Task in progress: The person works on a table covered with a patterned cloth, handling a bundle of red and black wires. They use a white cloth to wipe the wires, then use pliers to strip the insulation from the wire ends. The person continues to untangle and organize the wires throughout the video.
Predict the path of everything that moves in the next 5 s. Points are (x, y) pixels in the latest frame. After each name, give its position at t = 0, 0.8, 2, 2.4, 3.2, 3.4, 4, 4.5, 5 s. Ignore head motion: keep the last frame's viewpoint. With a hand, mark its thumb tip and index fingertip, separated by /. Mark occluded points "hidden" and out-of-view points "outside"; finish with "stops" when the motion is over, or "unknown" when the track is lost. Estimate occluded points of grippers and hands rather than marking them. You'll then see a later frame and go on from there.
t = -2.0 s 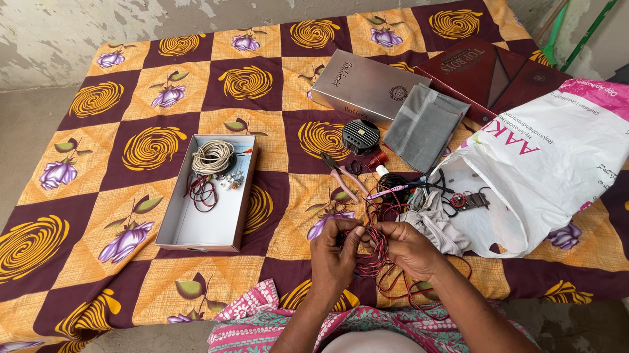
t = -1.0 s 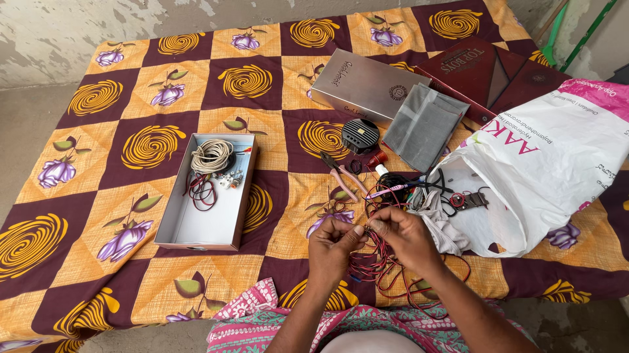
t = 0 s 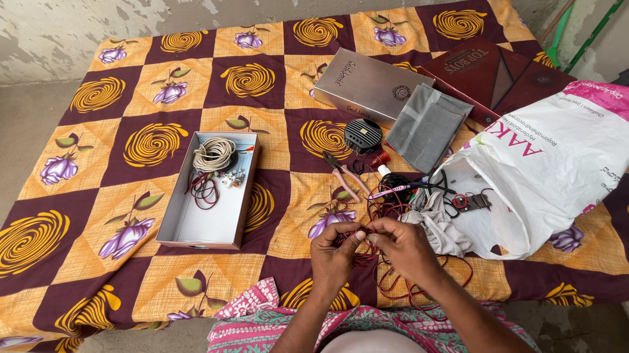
small coil of red and black wire: (362, 245) (348, 247) (216, 133) (231, 138) (242, 139) (240, 143) (239, 152) stops
long red and black wire: (403, 280) (403, 280) (384, 218) (384, 217) (383, 217) (381, 217) (378, 219) (393, 239) (406, 247)
white cloth: (442, 230) (442, 230) (442, 230) (442, 230) (442, 230) (442, 230) (442, 230) (420, 221) (444, 222)
left hand: (362, 235)/(359, 228) (341, 240)/(344, 241) (209, 127)/(205, 130) (225, 136)/(220, 138) (241, 152)/(241, 141) (242, 156)/(243, 147) (257, 160)/(254, 155) (355, 231)/(351, 225) (403, 215)/(388, 211)
right hand: (372, 237)/(367, 231) (358, 236)/(357, 236) (362, 252)/(359, 248) (359, 252)/(357, 248) (357, 248)/(355, 244) (355, 246)/(353, 243) (348, 242)/(346, 239) (429, 237)/(434, 218) (460, 239)/(465, 235)

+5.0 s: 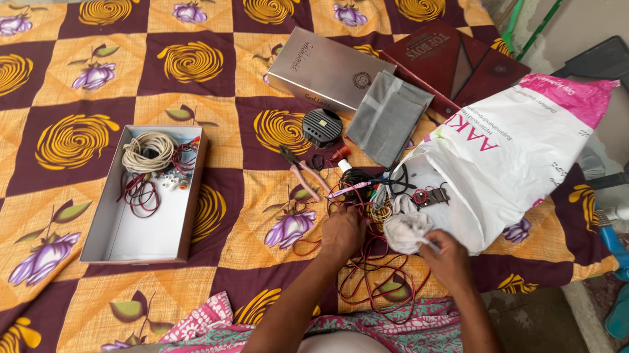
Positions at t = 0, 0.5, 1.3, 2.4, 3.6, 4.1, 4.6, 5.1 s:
long red and black wire: (369, 253) (363, 243) (348, 173) (318, 161) (324, 252) (318, 238) (362, 188) (325, 179)
white cloth: (406, 230) (422, 240) stops
left hand: (366, 221)/(351, 216) (373, 208)/(375, 206) (290, 170)/(289, 180) (78, 113)/(71, 105) (121, 228)/(125, 216) (300, 238)/(297, 236) (214, 272)/(218, 276) (141, 234)/(164, 228)
right hand: (420, 244)/(425, 239) (379, 238)/(377, 217) (412, 195)/(406, 192) (551, 159)/(558, 154) unknown

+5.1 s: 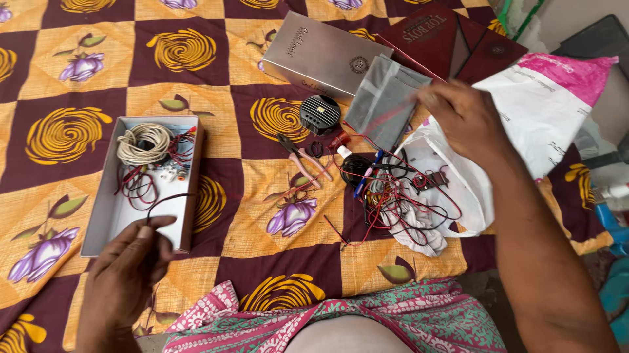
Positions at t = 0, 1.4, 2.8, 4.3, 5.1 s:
long red and black wire: (329, 167) (301, 216) (290, 213) (309, 218) (318, 225)
white cloth: (417, 227) (395, 224) (358, 229) (336, 247) (341, 240)
left hand: (142, 228)/(165, 222) (302, 230)/(298, 223) (305, 222)/(310, 217) (327, 238)/(330, 232) (327, 229)/(324, 216)
right hand: (435, 88)/(425, 90) (427, 206)/(420, 194) (379, 222)/(374, 207) (341, 238)/(339, 229) (342, 231)/(340, 227)

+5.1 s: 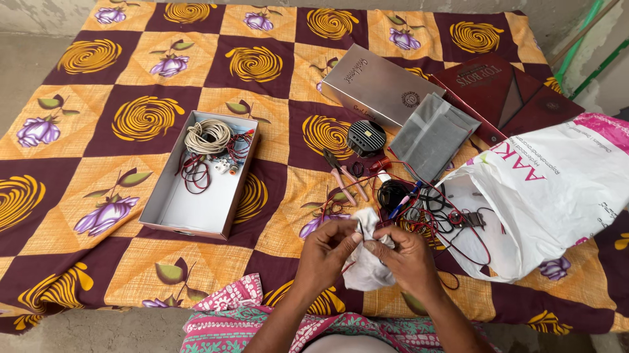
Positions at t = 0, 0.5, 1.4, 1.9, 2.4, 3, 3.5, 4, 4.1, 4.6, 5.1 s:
long red and black wire: (349, 235) (351, 234) (344, 226) (352, 238) (360, 243) (344, 232) (343, 228) (343, 220) (337, 220) (294, 219) (326, 170)
white cloth: (368, 255) (383, 240) (369, 242) (371, 269) (376, 239) (359, 277) (359, 277) (355, 261) (348, 259) (378, 284) (402, 287)
left hand: (358, 240)/(356, 228) (346, 231)/(349, 233) (343, 229)/(346, 231) (359, 246)/(357, 234) (352, 242)/(353, 239) (341, 228)/(341, 233) (329, 216)/(331, 212) (346, 225)/(348, 229) (334, 214)/(336, 215) (202, 158)/(210, 161) (241, 135)/(243, 148)
right hand: (370, 246)/(369, 242) (393, 241)/(389, 230) (382, 247)/(380, 232) (369, 251)/(367, 243) (383, 241)/(376, 230) (355, 258)/(348, 248) (363, 264)/(354, 257) (355, 255)/(352, 249) (353, 258)/(351, 250) (392, 282)/(389, 265) (416, 268)/(409, 262)

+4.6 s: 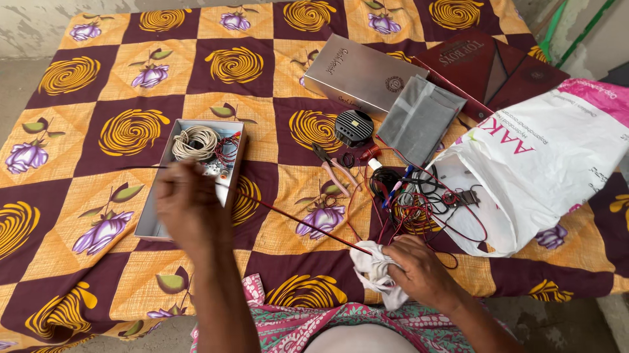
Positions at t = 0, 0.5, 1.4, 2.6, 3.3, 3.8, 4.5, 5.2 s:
long red and black wire: (285, 216) (312, 164) (349, 199) (364, 210) (330, 178) (350, 193) (368, 205) (355, 190)
white cloth: (376, 272) (402, 272) (366, 251) (387, 254) (393, 247) (403, 259) (415, 228) (372, 249)
left hand: (183, 165)/(193, 167) (223, 138)/(227, 150) (337, 178)/(341, 193) (361, 219)/(367, 222) (283, 138)/(293, 146) (301, 166)/(309, 184) (368, 207)/(367, 216) (339, 165)/(346, 164)
right hand: (390, 268)/(386, 252) (414, 252)/(407, 247) (373, 245)/(369, 234) (396, 244)/(392, 234) (400, 240)/(400, 225) (417, 243)/(407, 236) (422, 227)/(410, 231) (390, 246)/(379, 242)

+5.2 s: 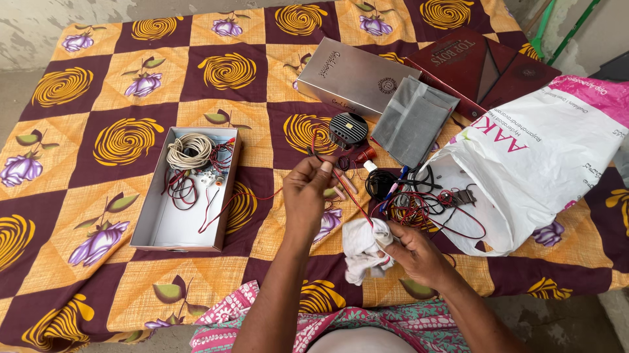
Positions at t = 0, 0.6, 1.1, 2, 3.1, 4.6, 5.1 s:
long red and black wire: (347, 190) (350, 187) (333, 173) (342, 188) (367, 173) (337, 184) (292, 146)
white cloth: (366, 249) (364, 242) (384, 238) (375, 236) (391, 251) (381, 250) (405, 275)
left hand: (330, 166)/(337, 164) (362, 190)/(362, 204) (262, 108)/(272, 117) (365, 197)/(369, 207) (359, 198)/(362, 207) (375, 199)/(385, 203) (292, 129)/(302, 136)
right hand: (384, 245)/(373, 241) (376, 233)/(366, 223) (401, 241)/(398, 230) (383, 236)/(387, 227) (400, 235)/(397, 228) (389, 230)/(377, 226) (435, 253)/(428, 248)

